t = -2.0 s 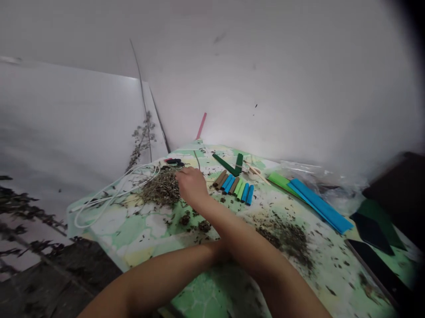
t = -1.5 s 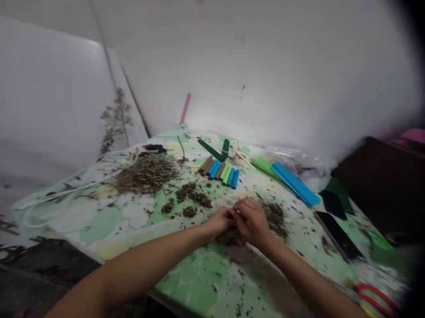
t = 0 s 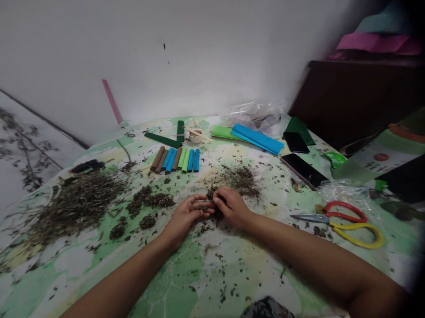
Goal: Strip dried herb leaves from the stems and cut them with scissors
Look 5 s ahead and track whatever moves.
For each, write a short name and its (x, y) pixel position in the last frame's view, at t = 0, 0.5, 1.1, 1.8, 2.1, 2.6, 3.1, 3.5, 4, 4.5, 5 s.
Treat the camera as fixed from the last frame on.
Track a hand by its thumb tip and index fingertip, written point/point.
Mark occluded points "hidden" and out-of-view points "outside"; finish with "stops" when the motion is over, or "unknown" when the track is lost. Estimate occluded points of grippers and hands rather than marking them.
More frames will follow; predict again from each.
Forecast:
left hand: (208, 212)/(206, 199) (210, 208)/(208, 201) (212, 207)/(209, 207) (210, 205)/(209, 209) (208, 204)/(205, 208) (211, 207)/(208, 209) (209, 205)/(208, 208) (210, 208)/(207, 207) (211, 209)/(209, 209) stops
right hand: (214, 198)/(216, 204) (209, 210)/(208, 210) (212, 206)/(208, 207) (217, 195)/(219, 203) (214, 197)/(216, 200) (211, 208)/(210, 209) (214, 203)/(212, 205) (213, 206)/(210, 205) (213, 204)/(214, 208) stops

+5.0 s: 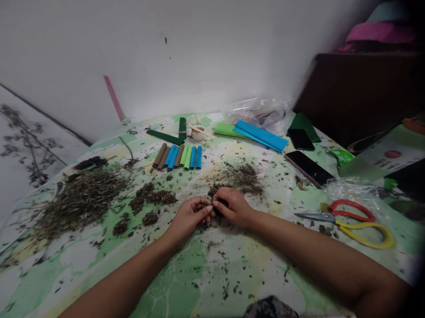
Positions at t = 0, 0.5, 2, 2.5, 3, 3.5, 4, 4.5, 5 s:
small bunch of dried herb sprigs: hidden (167, 197) (167, 197) (167, 197) (173, 191) (181, 184) (209, 203) stops
left hand: (215, 207)/(213, 207) (214, 206)/(212, 207) (211, 212)/(213, 194) (209, 209)/(214, 192) unknown
right hand: (215, 203)/(215, 208) (218, 194)/(221, 201) (214, 202)/(213, 205) (216, 196)/(220, 201) (216, 194)/(219, 199) (217, 195)/(215, 195) (213, 203)/(210, 205) (216, 195)/(219, 201) (213, 205)/(210, 207)

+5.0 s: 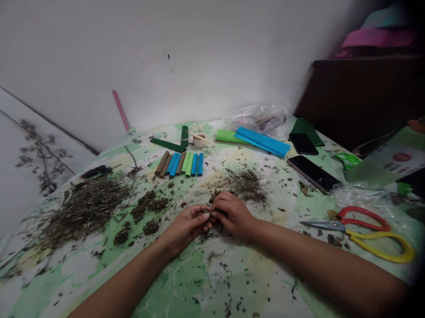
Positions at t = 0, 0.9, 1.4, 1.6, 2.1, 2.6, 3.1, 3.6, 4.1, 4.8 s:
right hand: (214, 213)/(211, 215) (216, 214)/(211, 209) (217, 211)/(216, 214) (220, 210)/(221, 212) (214, 218)/(207, 219) (216, 210)/(219, 213) (214, 214)/(214, 217) (215, 213)/(217, 216) (220, 204)/(223, 209) (213, 217)/(206, 217)

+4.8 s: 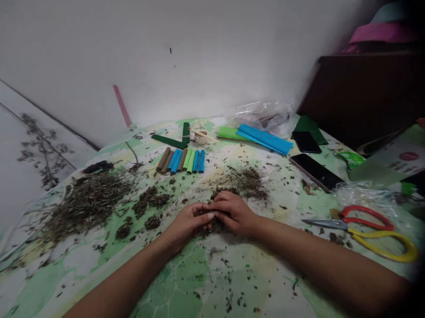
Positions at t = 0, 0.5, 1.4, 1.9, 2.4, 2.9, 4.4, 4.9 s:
right hand: (215, 214)/(207, 213) (219, 205)/(221, 211) (218, 202)/(217, 199) (216, 208)/(212, 211) (216, 207)/(217, 207) (220, 199)/(222, 206) (221, 200)/(225, 207) (223, 195)/(228, 204)

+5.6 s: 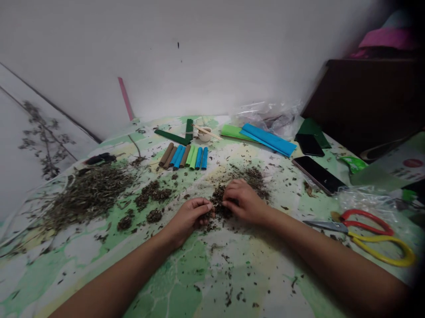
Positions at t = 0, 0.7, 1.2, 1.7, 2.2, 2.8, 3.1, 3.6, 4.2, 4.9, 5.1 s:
thin bare herb stem: hidden (217, 200) (217, 203) (135, 179) (106, 163) hidden hidden hidden hidden hidden hidden
left hand: (215, 205)/(213, 211) (215, 204)/(213, 209) (216, 205)/(213, 210) (211, 204)/(212, 205) (209, 199)/(209, 205) (212, 207)/(211, 198) (213, 208)/(211, 201) (213, 206)/(209, 201) (215, 211)/(215, 209) (215, 211)/(213, 203) (216, 211)/(212, 205)
right hand: (223, 203)/(226, 206) (222, 195)/(224, 193) (220, 197)/(220, 202) (139, 181)/(142, 186) (114, 162)/(108, 163) (218, 201)/(217, 201) (217, 207)/(217, 211) (223, 202)/(230, 212) (218, 211)/(208, 205) (223, 198)/(222, 205) (218, 205)/(218, 208)

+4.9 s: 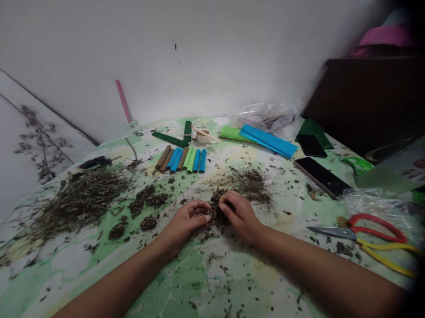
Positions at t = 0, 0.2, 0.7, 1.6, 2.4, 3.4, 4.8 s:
right hand: (221, 204)/(221, 211) (216, 212)/(215, 214) (220, 205)/(223, 213) (217, 212)/(210, 213) (219, 208)/(218, 213) (223, 204)/(215, 205) (221, 203)/(220, 207)

